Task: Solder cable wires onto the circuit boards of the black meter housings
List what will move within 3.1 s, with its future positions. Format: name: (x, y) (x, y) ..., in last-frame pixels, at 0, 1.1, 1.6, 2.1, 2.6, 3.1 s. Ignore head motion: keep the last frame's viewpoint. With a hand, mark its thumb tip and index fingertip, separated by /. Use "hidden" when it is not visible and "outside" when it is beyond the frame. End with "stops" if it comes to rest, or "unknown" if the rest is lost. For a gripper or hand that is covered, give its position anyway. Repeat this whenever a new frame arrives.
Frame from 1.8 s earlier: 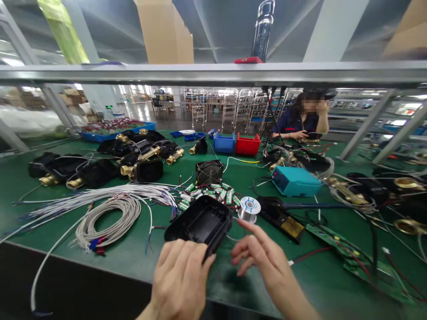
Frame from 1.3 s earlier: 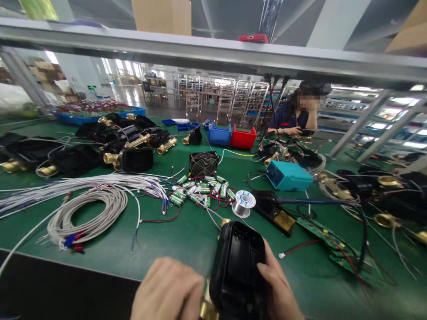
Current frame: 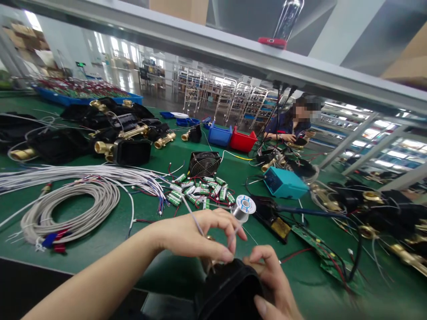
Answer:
black meter housing with brass pipe and grey leads: (229, 292) (241, 284) (243, 283) (236, 253) (225, 264) (231, 261)
right hand: (258, 293)/(247, 264) (262, 251)/(243, 237) (263, 264)/(256, 259) (246, 233)/(243, 231) (239, 221)/(228, 221) (240, 218)/(229, 218)

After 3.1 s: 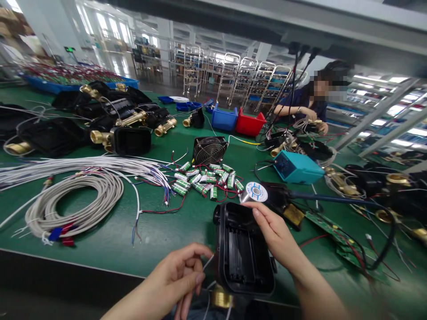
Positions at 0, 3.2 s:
right hand: (252, 208)/(239, 207) (296, 232)/(275, 230)

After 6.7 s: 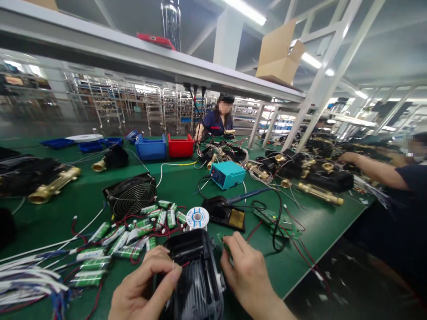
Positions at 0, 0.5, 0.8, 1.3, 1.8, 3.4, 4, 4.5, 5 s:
black meter housing with brass pipe and grey leads: (192, 276) (192, 289) (195, 290) (197, 289) (188, 293) stops
green circuit board with LCD: (222, 246) (229, 265) (231, 263) (227, 259) (212, 264) (209, 262) (206, 260) stops
blue-handled soldering iron: (246, 196) (246, 196) (246, 196) (246, 196) (246, 196) (246, 196) (276, 231) (263, 242) (261, 243)
left hand: (177, 268)/(172, 278) (179, 269)/(179, 280) (184, 267)/(185, 278) (183, 269)/(187, 278) (183, 265)/(189, 276) (184, 264)/(187, 276) (180, 266)/(177, 280) (179, 269)/(176, 284) (178, 269)/(177, 285)
right hand: (227, 247)/(218, 246) (244, 290)/(219, 249) (233, 294)/(216, 254) (226, 286)/(214, 239) (212, 288)/(197, 242) (229, 191)/(231, 197) (268, 218)/(268, 224) (255, 227)/(256, 237) (252, 228)/(253, 239)

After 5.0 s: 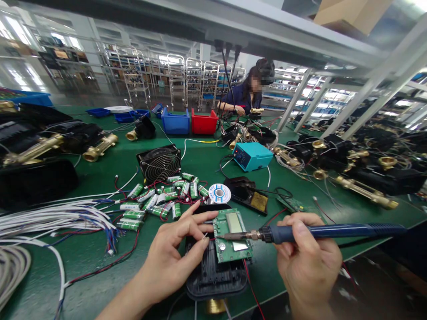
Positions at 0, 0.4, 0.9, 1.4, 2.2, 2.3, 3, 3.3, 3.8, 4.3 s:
green circuit board with LCD: (232, 235) (232, 235) (232, 234) (232, 235) (224, 240) (224, 240) (228, 236) (226, 237) (227, 235) (230, 232)
blue-handled soldering iron: (304, 233) (303, 232) (302, 231) (280, 219) (234, 240) (234, 239) (249, 234) (243, 243) (256, 240) (313, 231)
right hand: (291, 215)/(289, 226) (291, 215)/(288, 226) (290, 214)/(289, 225) (259, 219)/(258, 207) (215, 229)/(212, 240) (215, 229)/(212, 240) (231, 230)/(222, 227) (229, 250)/(218, 249) (240, 246)/(231, 236) (318, 216)/(297, 222)

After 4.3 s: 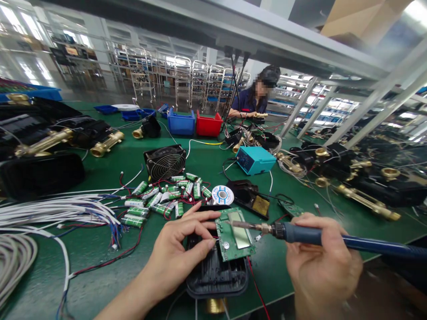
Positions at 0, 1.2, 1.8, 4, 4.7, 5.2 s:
black meter housing with brass pipe and grey leads: (216, 259) (216, 259) (216, 259) (233, 251) (234, 255) (234, 255)
green circuit board with LCD: (234, 234) (234, 234) (235, 233) (253, 235) stops
blue-handled soldering iron: (317, 236) (306, 236) (287, 226) (275, 240) stops
right hand: (323, 222)/(301, 226) (304, 218)/(290, 231) (269, 221)/(270, 204) (258, 242)/(264, 220) stops

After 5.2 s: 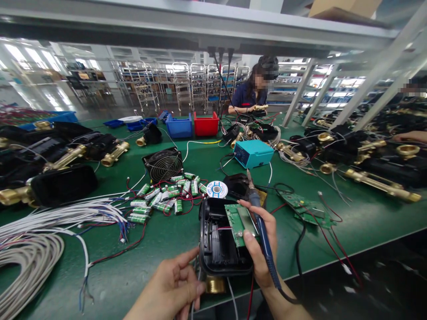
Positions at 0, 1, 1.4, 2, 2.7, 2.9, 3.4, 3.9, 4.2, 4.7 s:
black meter housing with brass pipe and grey leads: (224, 242) (211, 242) (208, 242) (205, 242) (211, 245) stops
green circuit board with LCD: (242, 224) (230, 225) (226, 225) (225, 223) (223, 222) (223, 222) (223, 223) (228, 221) stops
blue-handled soldering iron: (261, 224) (228, 232) (220, 234) (222, 223) (237, 221) (236, 221) (236, 225) (274, 223) (301, 226) (296, 228)
left hand: (209, 280)/(212, 256) (200, 250)/(199, 269) (196, 251)/(195, 272) (183, 235)/(187, 233) (207, 221)/(208, 228) (208, 223)/(210, 229) (206, 224)/(209, 233) stops
right hand: (245, 229)/(250, 209) (213, 237)/(207, 232) (202, 240)/(202, 237) (204, 224)/(207, 228) (218, 219)/(219, 226) (219, 222)/(216, 227) (224, 223)/(220, 229) (263, 219)/(263, 198) (306, 219)/(290, 214) (299, 213)/(285, 223)

